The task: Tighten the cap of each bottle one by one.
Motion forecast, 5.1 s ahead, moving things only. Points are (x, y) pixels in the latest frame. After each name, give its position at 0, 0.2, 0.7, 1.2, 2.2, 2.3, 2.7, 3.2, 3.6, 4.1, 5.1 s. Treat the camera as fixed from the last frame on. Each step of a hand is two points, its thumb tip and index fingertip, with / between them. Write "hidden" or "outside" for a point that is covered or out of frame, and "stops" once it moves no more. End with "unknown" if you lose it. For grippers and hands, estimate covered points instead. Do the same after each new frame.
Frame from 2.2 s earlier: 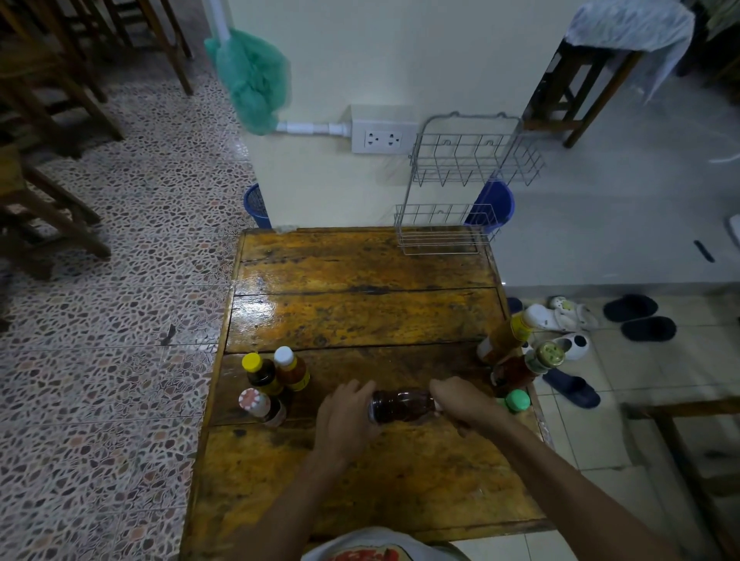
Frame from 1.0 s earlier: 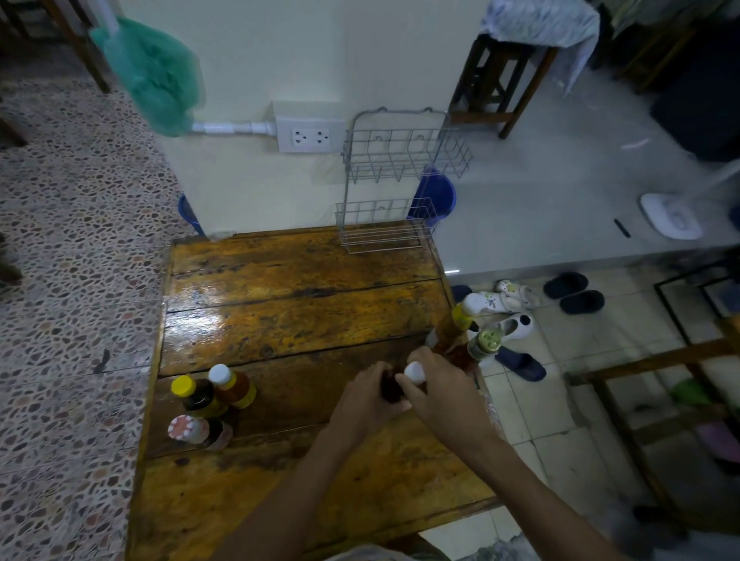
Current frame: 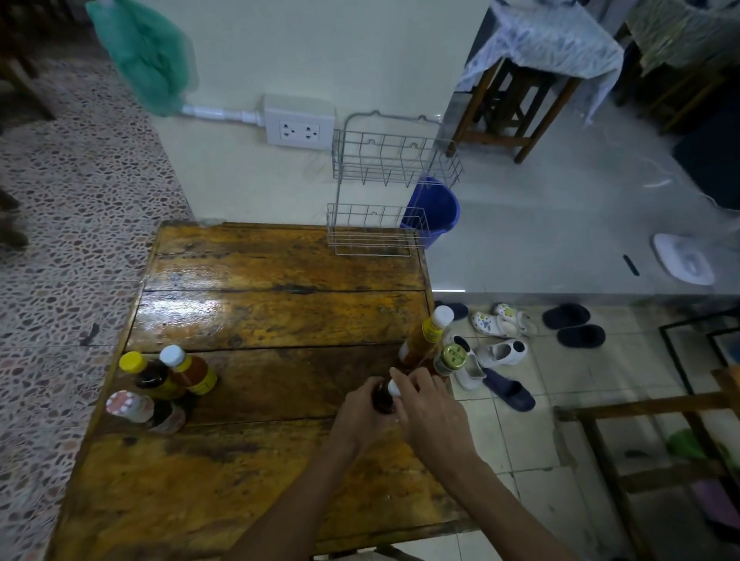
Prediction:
dark sauce bottle with red-and-white patterned cap: (147, 411) (147, 411) (147, 411) (134, 412) (270, 376) (276, 374) (264, 367) (277, 359) (279, 378) (273, 390) (363, 352)
left hand: (402, 408)/(390, 381) (398, 410)/(387, 385) (203, 455)/(185, 448) (167, 422)/(163, 412) (270, 398)/(261, 375) (272, 398)/(261, 372) (267, 388)/(258, 360) (277, 384)/(268, 351) (272, 404)/(257, 374) (276, 413)/(269, 377) (372, 370)/(368, 346)
right hand: (399, 408)/(397, 370) (390, 403)/(396, 362) (177, 417)/(173, 381) (106, 422)/(117, 393) (289, 345)/(307, 349) (299, 343)/(317, 350) (284, 341)/(301, 350) (308, 331)/(316, 336) (313, 357)/(320, 348) (317, 356)/(331, 374) (360, 336)/(376, 329)

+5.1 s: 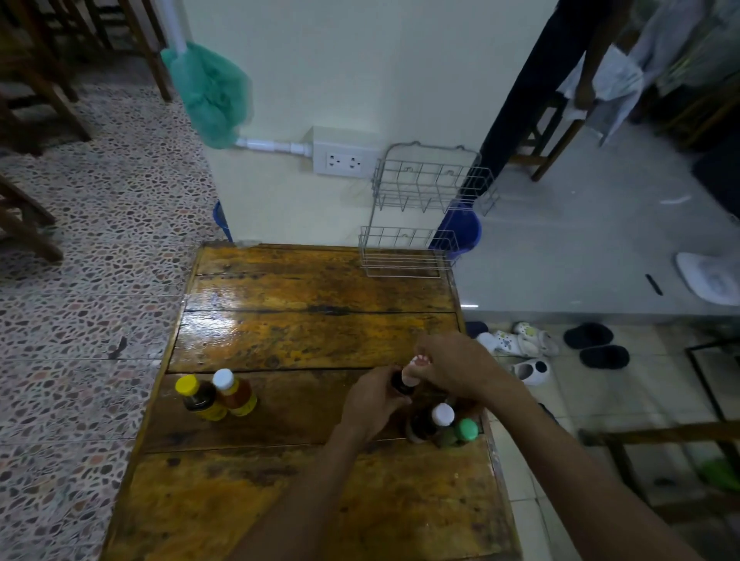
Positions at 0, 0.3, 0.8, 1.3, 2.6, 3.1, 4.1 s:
dark Maggi bottle with yellow cap: (201, 398) (201, 398) (201, 398) (201, 398) (209, 369) (242, 390) (276, 416)
left hand: (411, 396)/(405, 371) (414, 396)/(409, 368) (407, 405)/(404, 372) (299, 428)/(287, 417) (229, 397)/(218, 384) (254, 416)/(234, 403) (277, 434)/(261, 412)
right hand: (406, 364)/(421, 357) (413, 367)/(432, 363) (410, 372)/(436, 367) (292, 370)/(311, 347) (200, 309)/(233, 329) (259, 330)/(283, 354) (300, 358)/(318, 391)

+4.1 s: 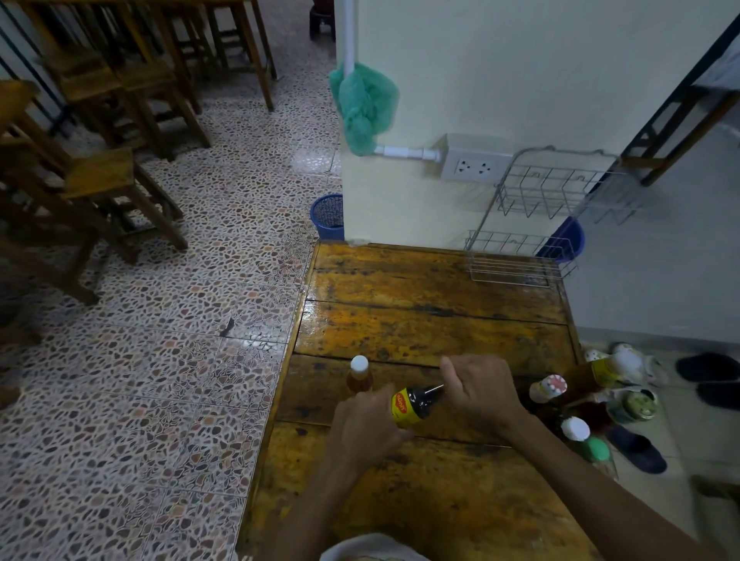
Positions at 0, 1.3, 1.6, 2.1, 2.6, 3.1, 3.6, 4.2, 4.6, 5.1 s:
dark Maggi bottle with yellow cap: (412, 405) (417, 421) (416, 412) (424, 417) (459, 403) (523, 402) (535, 412) (523, 406) stops
small chili sauce bottle with white cap: (360, 376) (360, 376) (360, 376) (360, 376) (360, 376) (360, 376) (360, 376) (360, 376) (353, 373) (405, 364)
left hand: (410, 422)/(395, 399) (414, 440)/(399, 416) (413, 433)/(398, 411) (422, 451)/(412, 426) (465, 424)/(451, 394) (522, 419)/(508, 396) (530, 433)/(511, 404) (374, 413)/(361, 404) (367, 381)/(368, 378) (413, 389)/(405, 364)
right hand: (444, 354)/(458, 387) (446, 395)/(455, 398) (446, 376)/(456, 399) (457, 371)/(475, 409) (458, 378)/(489, 399) (536, 408)/(528, 387) (546, 429)/(538, 405) (392, 380)/(393, 352) (347, 363)/(358, 344) (424, 319)/(448, 348)

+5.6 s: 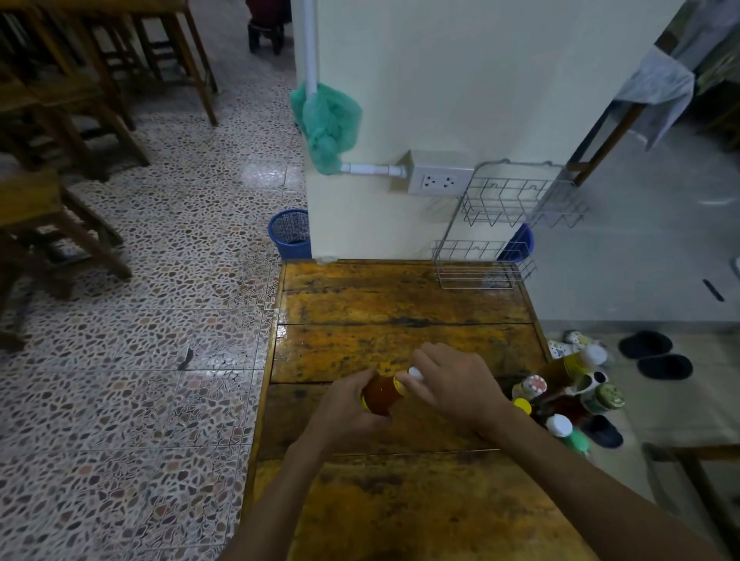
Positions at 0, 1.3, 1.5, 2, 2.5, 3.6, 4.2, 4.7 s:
small chili sauce bottle with white cap: (384, 392) (391, 407) (390, 422) (405, 397) (424, 391) (464, 360) (502, 358) (505, 361)
left hand: (394, 418)/(382, 388) (405, 439)/(392, 397) (397, 444)/(381, 419) (424, 424)/(411, 394) (437, 417)/(420, 392) (482, 379)/(465, 349) (509, 381)/(494, 348) (510, 374)/(505, 344)
right hand: (402, 374)/(424, 371) (421, 376)/(437, 389) (429, 396)/(424, 377) (427, 370)/(438, 393) (461, 372)/(451, 354) (481, 349)/(479, 336) (517, 337)/(514, 333) (518, 342)/(514, 339)

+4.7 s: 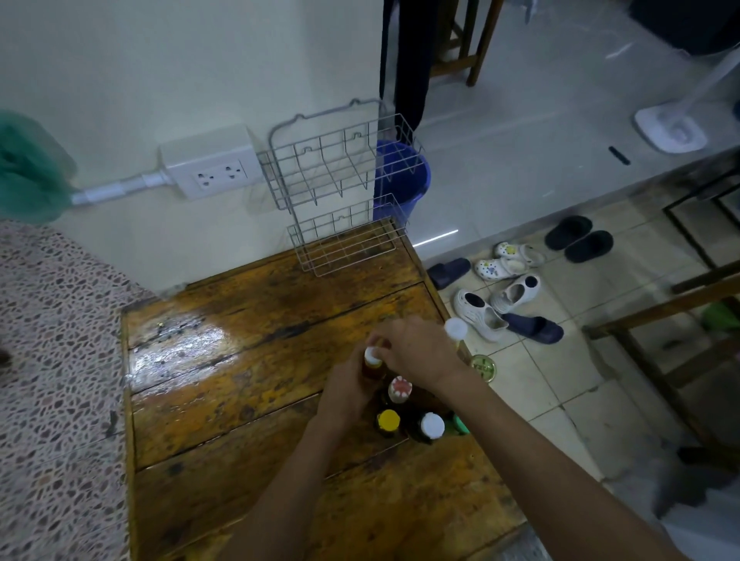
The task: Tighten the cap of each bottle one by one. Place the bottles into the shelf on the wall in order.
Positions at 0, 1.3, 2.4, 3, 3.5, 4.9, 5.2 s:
tall orange sauce bottle with yellow neck label: (453, 333) (453, 333) (439, 336) (417, 164) (277, 101) (277, 123) (277, 123)
left hand: (386, 370)/(377, 335) (420, 354)/(415, 321) (458, 334)/(440, 318) (434, 153)/(418, 117) (266, 83)/(247, 52) (294, 143)/(228, 130) (460, 309)/(445, 278)
right hand: (373, 343)/(370, 338) (513, 381)/(516, 364) (468, 403)/(463, 354) (418, 211)/(418, 182) (281, 144)/(296, 113) (332, 179)/(337, 129) (461, 295)/(458, 268)

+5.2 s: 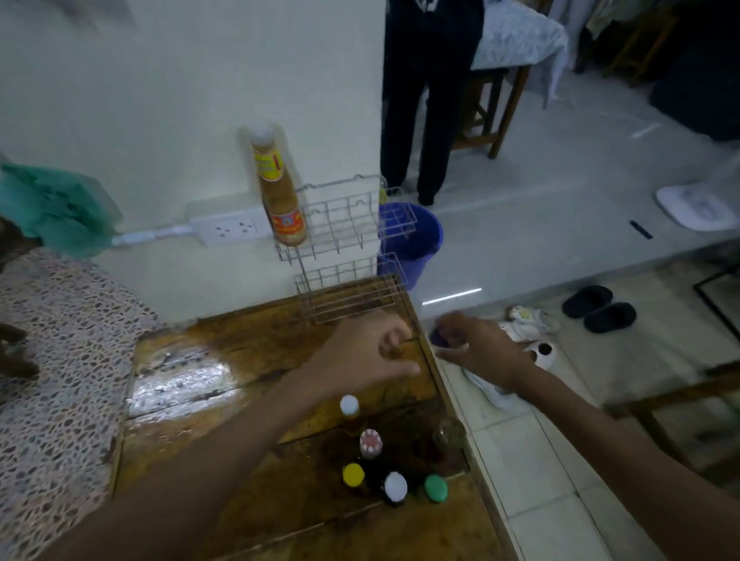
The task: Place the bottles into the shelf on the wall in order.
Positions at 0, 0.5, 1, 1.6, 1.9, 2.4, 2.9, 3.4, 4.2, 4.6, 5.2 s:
dark sauce bottle with red-and-white patterned cap: (371, 448) (371, 448) (371, 448) (371, 448) (371, 448) (371, 448) (371, 448) (371, 448) (371, 448) (372, 447) (398, 364)
small chili sauce bottle with white cap: (351, 414) (351, 414) (351, 414) (351, 414) (351, 414) (351, 414) (351, 414) (351, 414) (351, 414) (352, 415) (337, 392)
red sauce bottle with green-gold cap: (444, 437) (447, 436) (427, 362) (330, 144) (311, 175) (312, 188) stops
left hand: (423, 368)/(414, 336) (458, 444)/(472, 418) (457, 314)/(447, 306) (340, 60)/(316, 53) (318, 106)/(297, 100) (317, 130)/(298, 123) (318, 143)/(301, 121) (311, 158)/(296, 120) (334, 394)/(329, 369) (352, 432)/(346, 395) (343, 416)/(333, 384)
right hand: (436, 354)/(436, 327) (447, 472)/(442, 430) (429, 378)/(422, 345) (328, 180)/(338, 133) (308, 206)/(319, 170) (308, 217)/(319, 182) (308, 217)/(319, 182) (311, 216)/(322, 179) (387, 408)/(378, 383) (374, 448)/(364, 434) (396, 383)/(392, 368)

